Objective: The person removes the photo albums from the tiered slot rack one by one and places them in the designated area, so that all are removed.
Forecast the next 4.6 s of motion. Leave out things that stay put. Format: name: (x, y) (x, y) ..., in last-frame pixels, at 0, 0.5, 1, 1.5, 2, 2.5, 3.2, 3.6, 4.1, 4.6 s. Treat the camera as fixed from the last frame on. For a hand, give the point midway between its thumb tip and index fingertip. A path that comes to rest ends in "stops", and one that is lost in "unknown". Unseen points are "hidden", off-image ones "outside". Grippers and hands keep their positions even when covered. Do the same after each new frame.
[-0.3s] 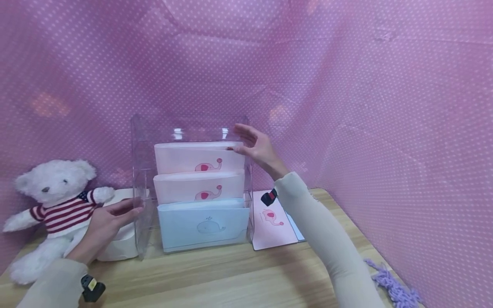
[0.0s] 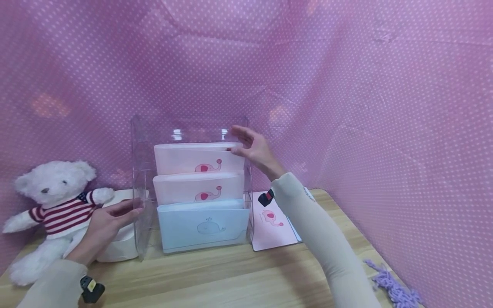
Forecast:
pink elephant photo album: (200, 161) (199, 162) (197, 162) (198, 161) (198, 160) (203, 156) (217, 136) (223, 135) (225, 152) (218, 183)
right hand: (228, 139) (221, 147) (216, 152) (215, 151) (217, 148) (222, 139) (242, 121) (250, 121) (255, 137) (250, 165)

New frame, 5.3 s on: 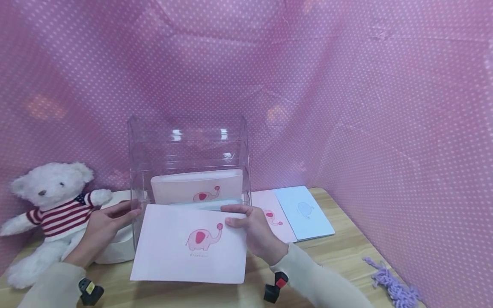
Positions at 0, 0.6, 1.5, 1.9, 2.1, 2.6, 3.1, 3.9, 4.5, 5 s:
pink elephant photo album: (190, 244) (181, 271) (166, 286) (164, 287) (163, 287) (158, 290) stops
right hand: (219, 214) (206, 236) (189, 255) (185, 258) (184, 259) (180, 268) (179, 268) (181, 263) (184, 246) (189, 225)

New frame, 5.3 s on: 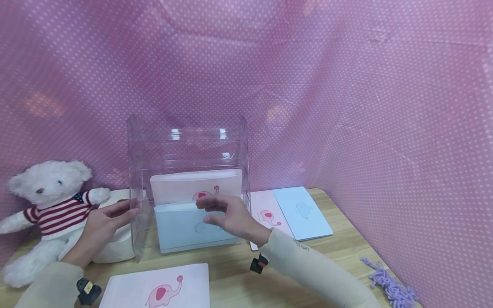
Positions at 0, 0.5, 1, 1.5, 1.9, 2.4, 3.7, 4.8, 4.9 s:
right hand: (197, 211) (212, 182) (220, 168) (225, 163) (224, 167) (221, 172) (214, 175) (218, 169) (218, 167)

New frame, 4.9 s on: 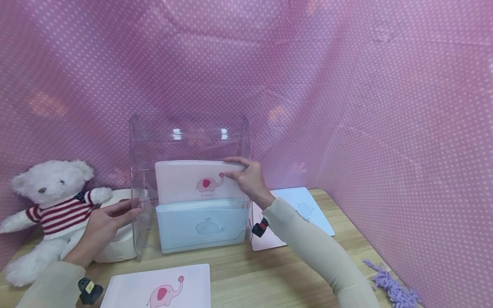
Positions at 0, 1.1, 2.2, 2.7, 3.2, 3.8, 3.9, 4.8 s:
pink elephant photo album: (201, 184) (213, 160) (224, 152) (232, 166) (236, 191) (241, 226) (243, 229) (262, 254)
right hand: (221, 168) (238, 147) (256, 142) (263, 154) (266, 175) (266, 201) (268, 205) (277, 222)

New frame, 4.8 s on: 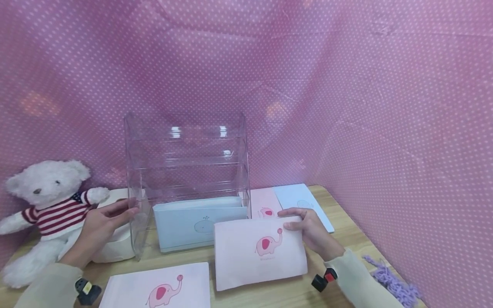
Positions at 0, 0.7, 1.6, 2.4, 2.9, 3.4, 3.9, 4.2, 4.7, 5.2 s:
pink elephant photo album: (260, 252) (262, 271) (255, 279) stops
right hand: (276, 220) (271, 238) (263, 249) (264, 246) (267, 237) (266, 223) (257, 196) (248, 189) (231, 191) (222, 196)

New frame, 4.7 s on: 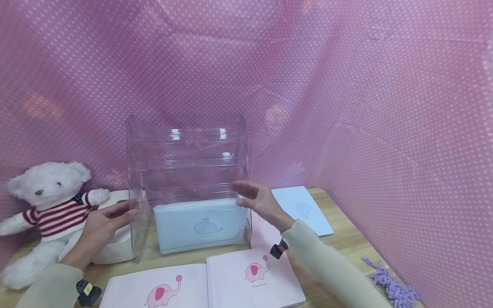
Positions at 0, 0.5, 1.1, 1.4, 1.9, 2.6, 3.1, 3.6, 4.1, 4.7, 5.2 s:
blue whale photo album: (200, 226) (200, 226) (196, 228) (194, 226) (191, 227) (192, 224) (191, 224) (190, 225) (191, 223) (193, 217) (195, 209)
right hand: (231, 193) (222, 197) (212, 206) (209, 206) (206, 208) (206, 205) (206, 205) (205, 204) (205, 203) (209, 197) (212, 189)

